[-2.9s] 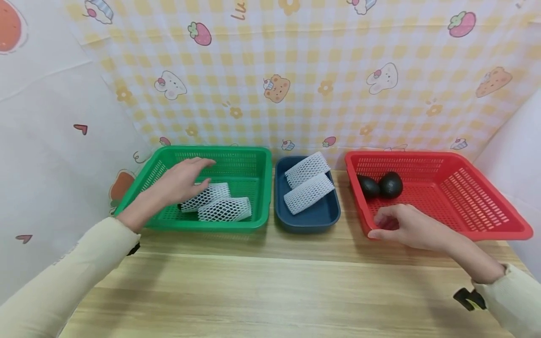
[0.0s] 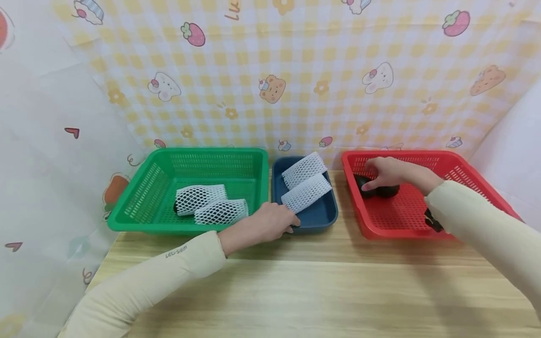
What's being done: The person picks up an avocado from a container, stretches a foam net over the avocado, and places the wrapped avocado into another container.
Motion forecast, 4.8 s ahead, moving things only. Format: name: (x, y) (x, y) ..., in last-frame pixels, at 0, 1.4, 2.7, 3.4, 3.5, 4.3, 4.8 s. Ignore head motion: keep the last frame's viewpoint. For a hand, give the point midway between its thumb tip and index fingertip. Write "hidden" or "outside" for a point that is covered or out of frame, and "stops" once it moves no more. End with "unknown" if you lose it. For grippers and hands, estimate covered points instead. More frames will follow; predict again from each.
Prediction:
dark avocado: (363, 185) (373, 186) (359, 197) (338, 224) (336, 228) (324, 262) (324, 262)
left hand: (294, 230) (293, 230) (294, 230) (294, 230) (293, 230) (294, 231) (305, 209)
right hand: (362, 182) (370, 192) (357, 203) (337, 229) (333, 234) (323, 267) (323, 266)

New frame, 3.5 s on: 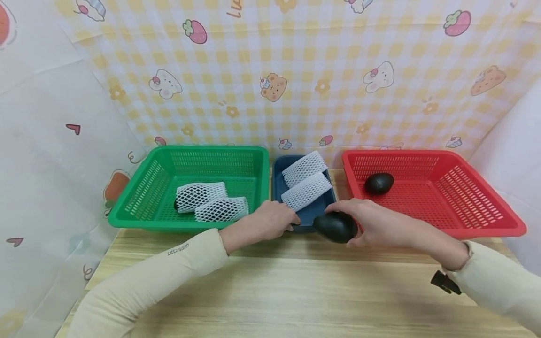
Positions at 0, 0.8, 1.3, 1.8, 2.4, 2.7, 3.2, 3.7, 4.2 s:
dark avocado: (336, 226) (324, 260) stops
white foam net sleeve: (307, 192) (307, 192) (307, 192) (308, 193) (308, 192) (308, 198) (315, 195) (295, 189) (272, 193)
left hand: (293, 229) (294, 229) (305, 208) (319, 186) (309, 194) (306, 192) (312, 190) (292, 180) (267, 185)
right hand: (333, 233) (323, 265) stops

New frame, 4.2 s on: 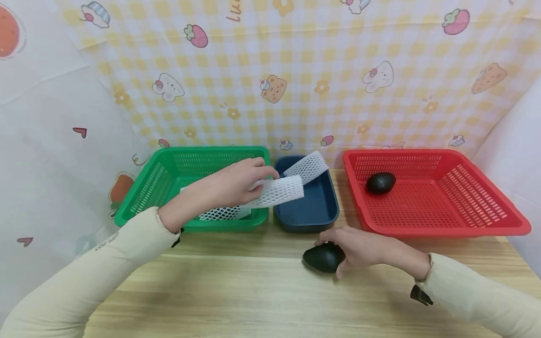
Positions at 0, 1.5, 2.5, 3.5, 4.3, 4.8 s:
dark avocado: (324, 258) (336, 199) (323, 199) (315, 199) (311, 200) (311, 199)
white foam net sleeve: (272, 192) (278, 197) (289, 199) stops
left hand: (268, 185) (269, 191) (282, 192) (298, 199) (294, 199) (294, 200)
right hand: (324, 263) (337, 204) (322, 201) (320, 200) (325, 203) (326, 204)

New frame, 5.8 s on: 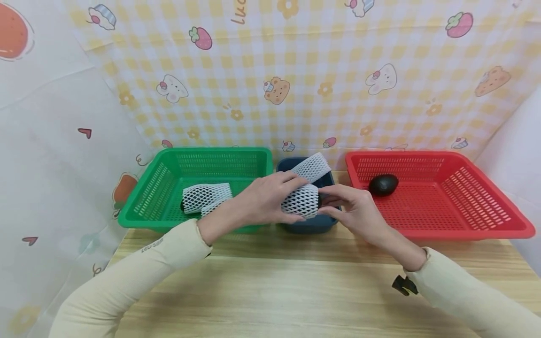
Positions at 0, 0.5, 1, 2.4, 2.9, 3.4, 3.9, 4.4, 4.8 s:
dark avocado: (300, 201) (299, 201) (296, 200) (302, 195) (310, 194) (301, 193) (297, 196) (294, 199) (288, 200)
white foam net sleeve: (295, 201) (296, 201) (294, 200) (302, 194) (310, 193) (301, 192) (295, 196) (292, 199) (287, 200)
left hand: (304, 203) (306, 206) (303, 204) (269, 202) (235, 208) (260, 202) (294, 200) (294, 202) (287, 201)
right hand: (318, 204) (315, 202) (320, 198) (311, 197) (318, 195) (310, 195) (298, 197) (296, 201) (302, 206)

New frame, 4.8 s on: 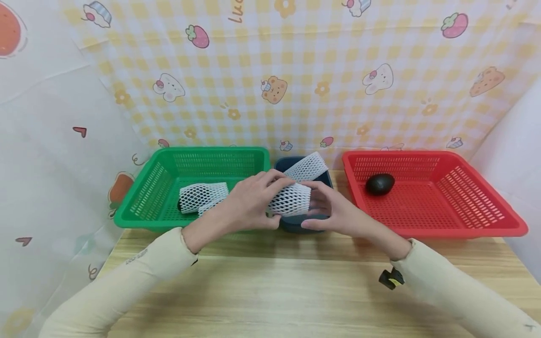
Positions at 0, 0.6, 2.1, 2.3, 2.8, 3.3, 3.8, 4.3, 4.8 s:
dark avocado: (286, 199) (248, 185) (238, 176) (243, 178) (240, 186) stops
white foam net sleeve: (285, 199) (247, 185) (238, 176) (243, 178) (239, 186) stops
left hand: (285, 200) (247, 185) (237, 174) (243, 176) (245, 177) (244, 176) (274, 191) (296, 210) (296, 224)
right hand: (300, 205) (361, 206) (366, 228) stops

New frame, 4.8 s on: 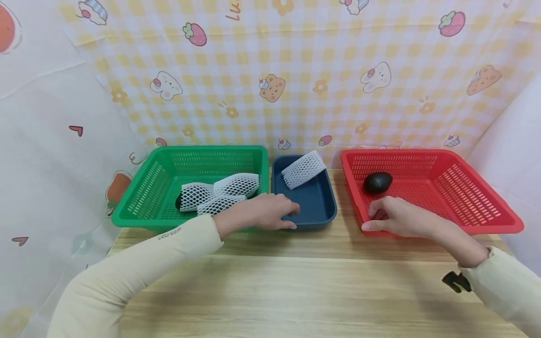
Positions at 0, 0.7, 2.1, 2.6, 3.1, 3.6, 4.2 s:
dark avocado: (378, 182) (378, 182) (375, 183) (376, 185) (385, 168) (387, 154) (357, 191)
right hand: (363, 229) (363, 229) (371, 184) (374, 190) (380, 175) (380, 159) (350, 199)

